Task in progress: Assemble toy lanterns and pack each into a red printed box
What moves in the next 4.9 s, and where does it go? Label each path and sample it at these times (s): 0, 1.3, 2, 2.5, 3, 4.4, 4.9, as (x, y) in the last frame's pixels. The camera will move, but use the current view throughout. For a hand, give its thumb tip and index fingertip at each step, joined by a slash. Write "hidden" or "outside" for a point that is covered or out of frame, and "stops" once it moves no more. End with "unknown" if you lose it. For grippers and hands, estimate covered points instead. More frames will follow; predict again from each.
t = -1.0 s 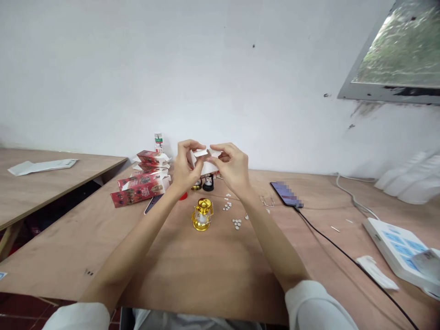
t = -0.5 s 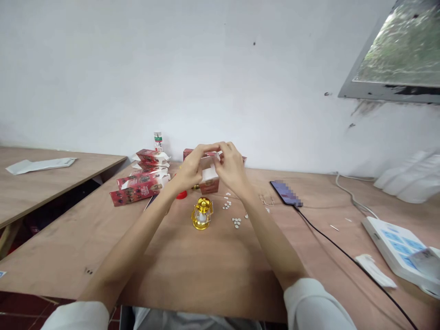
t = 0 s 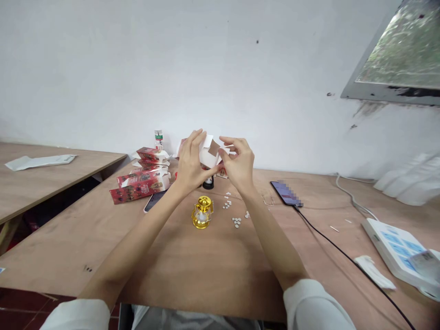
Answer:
red printed box: (208, 154) (204, 156) (206, 156) (204, 139) (173, 147) (207, 181) (210, 180)
gold toy lantern: (202, 213) (202, 213) (202, 213) (202, 213) (202, 213) (228, 147) (221, 150)
left hand: (223, 168)/(210, 133) (215, 168)/(210, 144) (217, 169)/(213, 142) (213, 154)/(208, 128) (178, 145)/(166, 116) (216, 180)/(208, 159) (218, 177)/(209, 157)
right hand: (223, 149)/(219, 139) (210, 155)/(215, 146) (203, 159)/(212, 141) (198, 161)/(197, 151) (199, 210)/(189, 194) (226, 142)/(238, 122) (212, 154)/(218, 138)

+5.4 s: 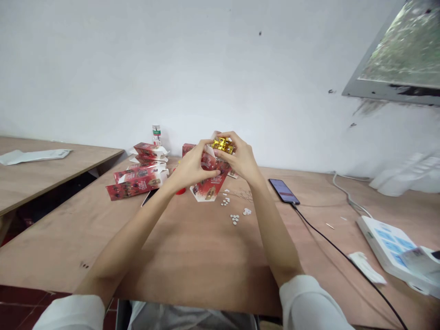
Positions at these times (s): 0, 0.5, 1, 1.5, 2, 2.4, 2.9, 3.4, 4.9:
red printed box: (211, 174) (212, 179) (205, 206) (207, 207) (202, 209) (201, 210) (201, 211) (260, 157) (248, 168)
gold toy lantern: (221, 147) (223, 155) (203, 204) (204, 207) (202, 204) hidden hidden hidden hidden
left hand: (218, 172)/(216, 144) (217, 181)/(215, 154) (200, 215)/(194, 185) (201, 218)/(198, 192) (201, 220)/(201, 199) (202, 222)/(191, 189) (204, 235)/(204, 202) (203, 238)/(205, 210) (203, 238)/(205, 211)
right hand: (215, 151)/(216, 139) (216, 168)/(215, 146) (216, 194)/(210, 192) (205, 198)/(202, 183) (214, 184)/(204, 181) (208, 201)/(202, 201) (206, 220)/(200, 209) (258, 164)/(268, 143) (233, 161)/(237, 155)

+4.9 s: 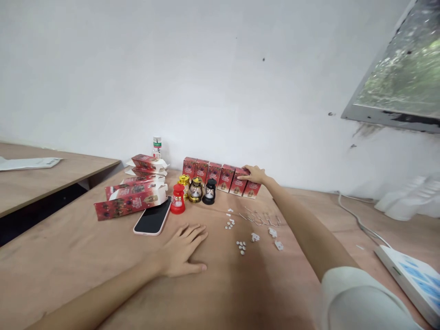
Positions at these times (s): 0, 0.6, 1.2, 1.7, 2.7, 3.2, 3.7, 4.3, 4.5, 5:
red toy lantern: (178, 199) (178, 199) (178, 199) (178, 199) (178, 199) (183, 213) (194, 237) (197, 227) (204, 235) (199, 225)
left hand: (206, 271)/(208, 235) (206, 272)/(209, 235) (207, 272)/(209, 236) (207, 270)/(209, 235) (207, 269)/(210, 233) (203, 256)/(209, 237) (202, 265)/(210, 239) (201, 238)/(196, 224) (191, 235)/(196, 223) (193, 228)/(188, 218)
right hand: (238, 177)/(241, 171) (224, 176)/(229, 168) (236, 171)/(240, 158) (252, 185)/(247, 172) (187, 162)/(186, 149) (177, 218)/(169, 220) (186, 274)/(181, 281) (234, 232)/(224, 223) (229, 230)/(221, 227) (229, 234)/(225, 232)

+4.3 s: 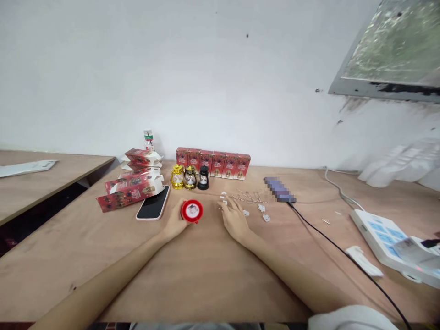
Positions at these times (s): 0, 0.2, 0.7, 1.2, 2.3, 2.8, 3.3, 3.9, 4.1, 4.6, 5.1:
red toy lantern: (192, 212) (200, 218) (194, 210) (205, 212) (201, 214) stops
left hand: (196, 220)/(191, 209) (187, 219)/(191, 208) (189, 213)/(184, 205) (200, 217)/(190, 212) (204, 224)/(200, 207) stops
right hand: (226, 213)/(217, 206) (222, 212)/(215, 210) (220, 214)/(216, 213) (220, 217)/(223, 218) (226, 212)/(221, 213) (226, 212)/(221, 211) (221, 215)/(216, 216) (220, 219)/(221, 222) (217, 222)/(219, 226) (219, 219)/(216, 222) (223, 212)/(220, 211)

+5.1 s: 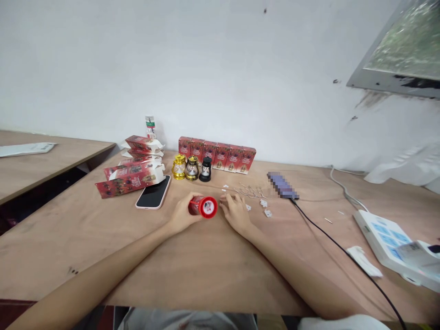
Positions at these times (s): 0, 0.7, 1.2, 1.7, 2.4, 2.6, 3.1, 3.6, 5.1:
red toy lantern: (203, 207) (206, 210) (206, 211) (199, 204) (202, 205) (202, 204) (198, 201) stops
right hand: (223, 204)/(220, 202) (221, 210)/(224, 214) (220, 213)/(214, 215) (214, 221)/(207, 204) (216, 219)/(211, 203) (216, 219)/(210, 202) (214, 218)/(210, 199) (228, 207)/(228, 198) (211, 218)/(204, 212)

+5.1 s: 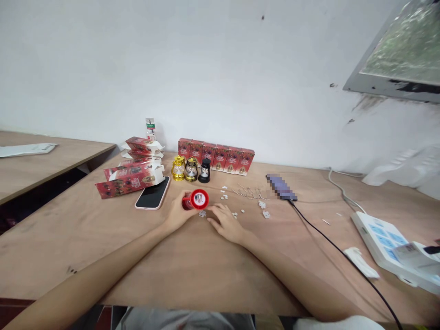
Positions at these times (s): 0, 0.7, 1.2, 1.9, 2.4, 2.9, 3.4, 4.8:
red toy lantern: (196, 200) (197, 202) (200, 207) (203, 210) (200, 208) stops
white battery cover: (203, 214) (200, 223) (208, 215) (209, 213) (207, 210) hidden hidden hidden
right hand: (210, 219)/(202, 213) (203, 225)/(206, 227) (212, 220)/(211, 226) (212, 217)/(211, 221) (210, 220)/(205, 213) (208, 218)/(210, 211) (207, 218)/(210, 212) (227, 197)/(222, 198)

